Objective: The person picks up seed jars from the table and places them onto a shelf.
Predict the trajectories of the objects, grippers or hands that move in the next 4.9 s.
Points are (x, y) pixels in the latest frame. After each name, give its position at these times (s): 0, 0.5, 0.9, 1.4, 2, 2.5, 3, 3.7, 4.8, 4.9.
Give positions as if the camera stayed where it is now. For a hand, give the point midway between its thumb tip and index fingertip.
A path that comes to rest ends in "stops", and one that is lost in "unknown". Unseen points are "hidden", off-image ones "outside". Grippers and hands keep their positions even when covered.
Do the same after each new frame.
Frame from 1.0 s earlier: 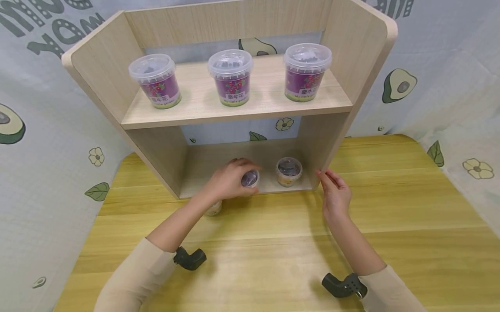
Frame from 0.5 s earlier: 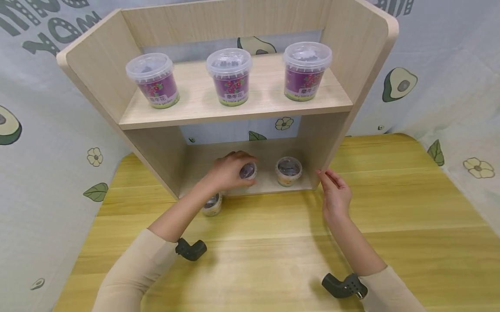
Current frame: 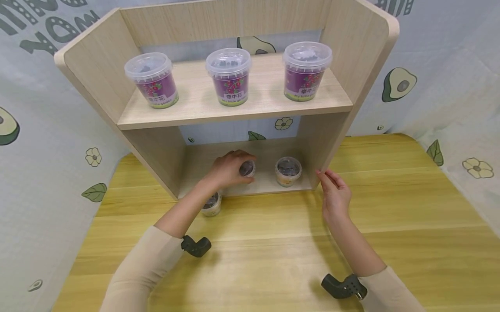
left hand: (264, 171) (264, 172) (263, 172) (263, 172) (261, 163) (258, 166) (241, 178) (231, 197) (228, 203) (227, 202)

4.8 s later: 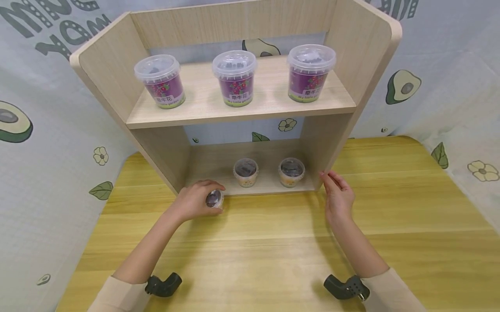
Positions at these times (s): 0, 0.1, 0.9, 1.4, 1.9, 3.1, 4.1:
small cream seed jar with clear lid: (213, 200) (213, 200) (210, 198) (206, 195) (201, 186) (202, 178) (202, 178)
left hand: (231, 202) (231, 202) (228, 198) (224, 195) (218, 187) (219, 178) (219, 177)

